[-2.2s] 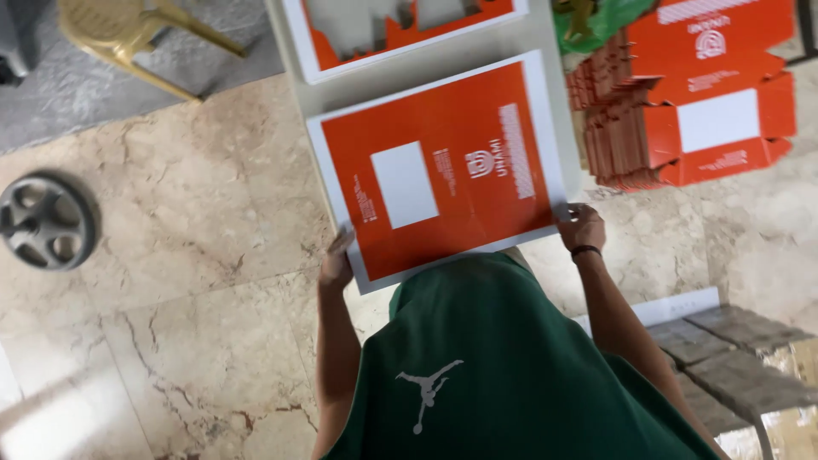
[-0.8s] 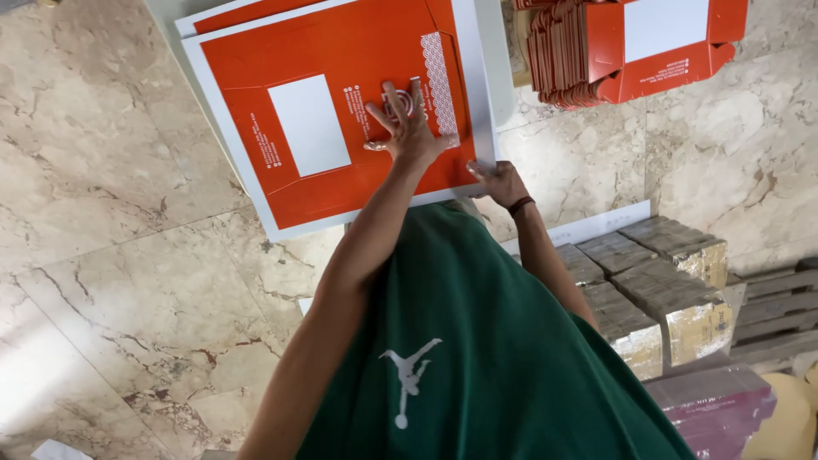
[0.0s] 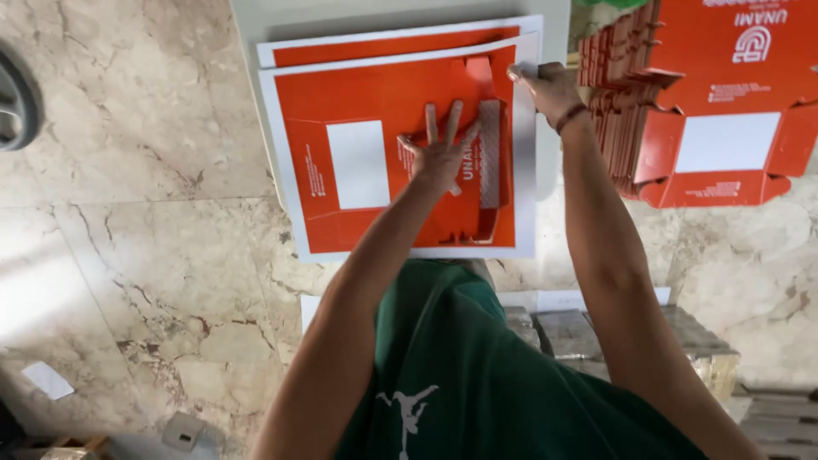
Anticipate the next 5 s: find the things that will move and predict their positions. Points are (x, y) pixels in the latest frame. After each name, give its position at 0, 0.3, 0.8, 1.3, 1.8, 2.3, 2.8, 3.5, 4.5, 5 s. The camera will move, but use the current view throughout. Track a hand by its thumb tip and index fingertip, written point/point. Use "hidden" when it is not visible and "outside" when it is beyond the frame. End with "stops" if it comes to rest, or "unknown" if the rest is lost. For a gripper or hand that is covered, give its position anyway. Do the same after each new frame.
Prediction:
orange UNAMI die-cut box blanks: (403, 156) (397, 166) (399, 149) (402, 159) (414, 180) (418, 180) (420, 185) (394, 193) (411, 203) (407, 156)
left hand: (457, 200)/(478, 125) (455, 199)/(475, 127) (443, 173)/(477, 127) (379, 230)/(443, 223) (412, 230)/(470, 222) (429, 234)/(478, 202) (354, 248)/(392, 202) (352, 233)/(393, 195) (386, 129)/(382, 85) (323, 120)/(329, 110)
right hand: (508, 78)/(517, 82) (505, 76)/(507, 82) (545, 91)/(555, 87) (419, 234)/(416, 240) (443, 246)/(440, 255) (451, 254)/(457, 263) (387, 264)/(387, 255) (368, 266)/(373, 256) (367, 264)/(375, 263) (425, 272)/(434, 263)

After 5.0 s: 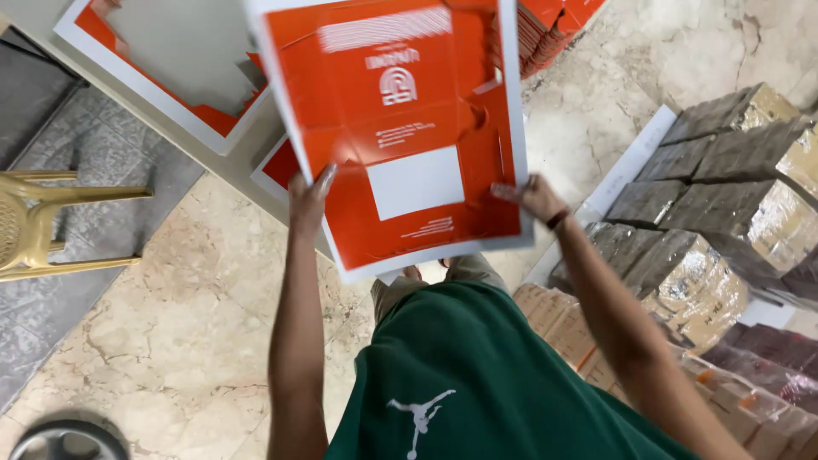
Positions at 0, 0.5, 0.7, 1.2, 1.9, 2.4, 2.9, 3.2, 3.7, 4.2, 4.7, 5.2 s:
orange UNAMI die-cut box blanks: (403, 134) (387, 193) (387, 192) (377, 196) (385, 192) (406, 194) (406, 195) (413, 189) (407, 186) (399, 191) (406, 191) (411, 191)
left hand: (332, 171)/(329, 167) (461, 249)/(474, 255) (480, 243)/(480, 244) (486, 175)/(453, 127) (435, 221)/(419, 175) (449, 224)/(428, 170) (429, 216)/(418, 171) (428, 214)/(414, 166) (371, 234)/(317, 234) (378, 262)/(352, 284) (369, 267)/(334, 282) (365, 263)/(330, 279)
right hand: (492, 193)/(491, 185) (503, 58)/(521, 36) (516, 146)/(519, 168) (477, 159)/(494, 160) (495, 207)/(487, 213) (462, 214)/(460, 229) (457, 211)/(454, 223) (466, 220)/(483, 249) (549, 180)/(551, 180) (489, 126)/(510, 123) (474, 123)/(483, 102) (468, 117)/(487, 97)

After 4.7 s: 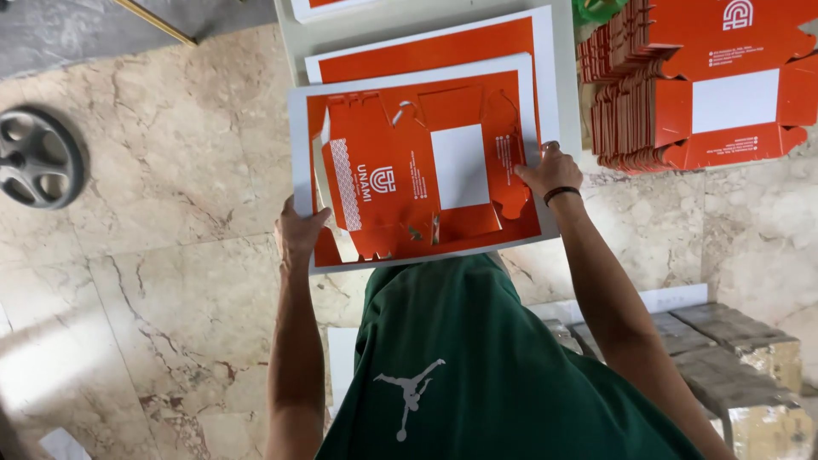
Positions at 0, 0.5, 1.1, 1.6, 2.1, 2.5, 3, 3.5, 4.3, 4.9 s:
orange UNAMI die-cut box blanks: (422, 172) (425, 176) (430, 182) (430, 182) (430, 182) (430, 182) (425, 173) (405, 178) (635, 119) (741, 52)
orange and white cardboard offcut frame: hidden (423, 166) (407, 12) outside outside outside outside stops
left hand: (331, 208)/(297, 195) (330, 203)/(296, 191) (284, 77)/(233, 58) outside (340, 24)/outside (341, 17)/outside (353, 182)/(345, 181) (313, 185)/(301, 159) outside (689, 18)/outside
right hand: (517, 167)/(542, 156) (515, 158)/(547, 155) (551, 7)/(569, 12) outside outside outside (488, 159)/(517, 133) (498, 178)/(503, 163) (698, 202)/(702, 204) (748, 151)/(748, 174)

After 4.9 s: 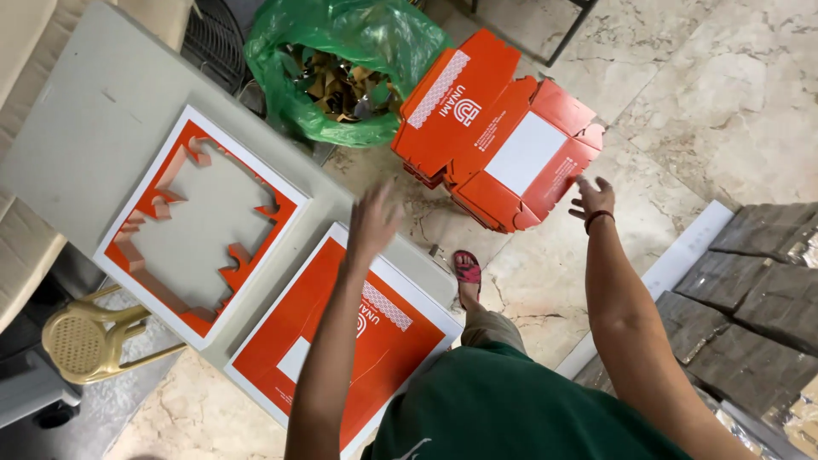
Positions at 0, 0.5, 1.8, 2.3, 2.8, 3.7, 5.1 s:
orange UNAMI sheets with white border: (339, 339) (339, 339) (334, 346) (334, 347) (329, 351) (327, 356) (352, 362)
left hand: (404, 203)/(393, 177) (309, 428)/(313, 427) (294, 453)/(291, 443) (289, 456)/(286, 444) (285, 456)/(280, 447) outside/(303, 452) (378, 382)/(328, 371)
right hand: (575, 172)/(599, 176) (555, 183)/(587, 179) (433, 319)/(449, 305) (435, 321)/(448, 307) (433, 324)/(446, 310) (435, 321)/(448, 308) (444, 344)/(454, 336)

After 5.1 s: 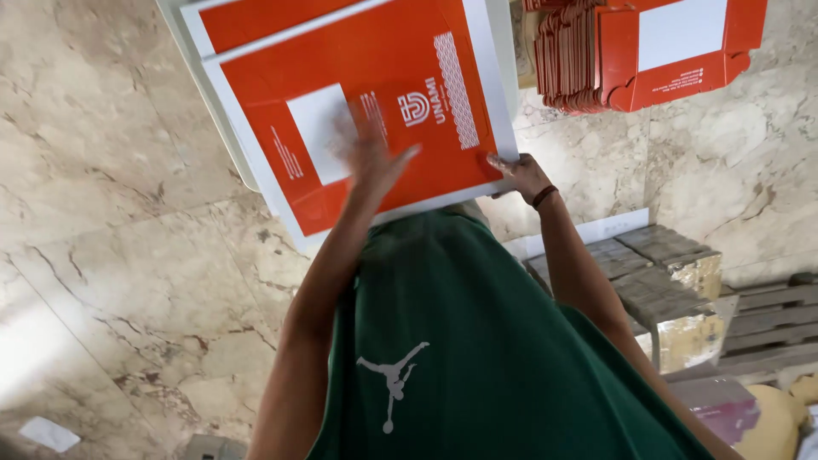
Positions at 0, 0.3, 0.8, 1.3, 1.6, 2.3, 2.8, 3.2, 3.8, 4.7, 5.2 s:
orange UNAMI sheets with white border: (364, 118) (348, 112) (361, 106) (362, 97) (355, 101) (384, 128) (395, 127) (380, 127) (358, 135) (386, 149) (393, 90)
left hand: (424, 145)/(366, 98) (456, 131)/(417, 66) (429, 132)/(425, 45) (428, 126)/(423, 38) (410, 123)/(423, 44) (383, 185)/(446, 164) (406, 184)/(446, 137) (335, 210)/(366, 150) (323, 190)/(361, 150) (356, 86)/(344, 50) (247, 46)/(249, 52)
right hand: (489, 157)/(490, 160) (506, 174)/(522, 180) (470, 1)/(469, 3) outside (549, 137)/(535, 137) (423, 186)/(415, 193) (432, 195)/(434, 181) (375, 215)/(369, 206) (342, 223)/(348, 242) (353, 225)/(367, 223) (397, 229)/(415, 214)

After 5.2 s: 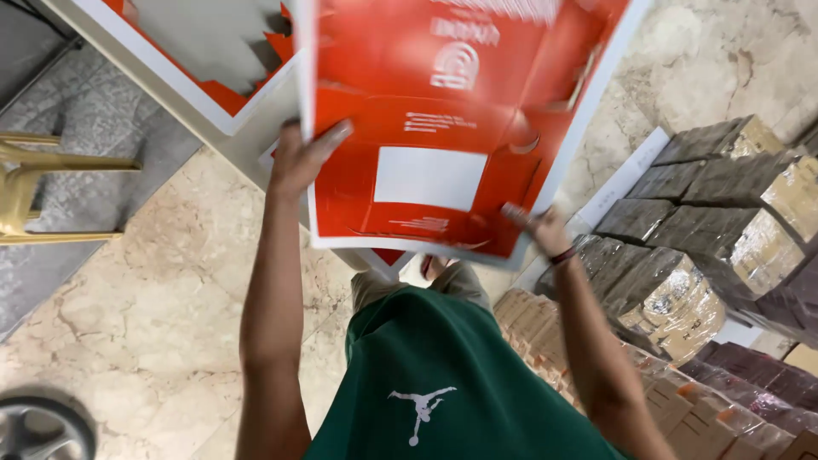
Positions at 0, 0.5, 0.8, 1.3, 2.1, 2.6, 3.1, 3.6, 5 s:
orange UNAMI sheets with white border: (450, 109) (398, 191) (403, 190) (407, 179) (399, 189) (415, 181) (412, 177) (413, 175) (410, 169)
left hand: (341, 137)/(337, 147) (443, 263)/(461, 271) (480, 250)/(475, 232) (485, 188)/(463, 155) (346, 284)/(322, 285) (437, 232)/(420, 180) (428, 213)/(435, 163) (433, 208)/(430, 167) (368, 262)/(335, 267)

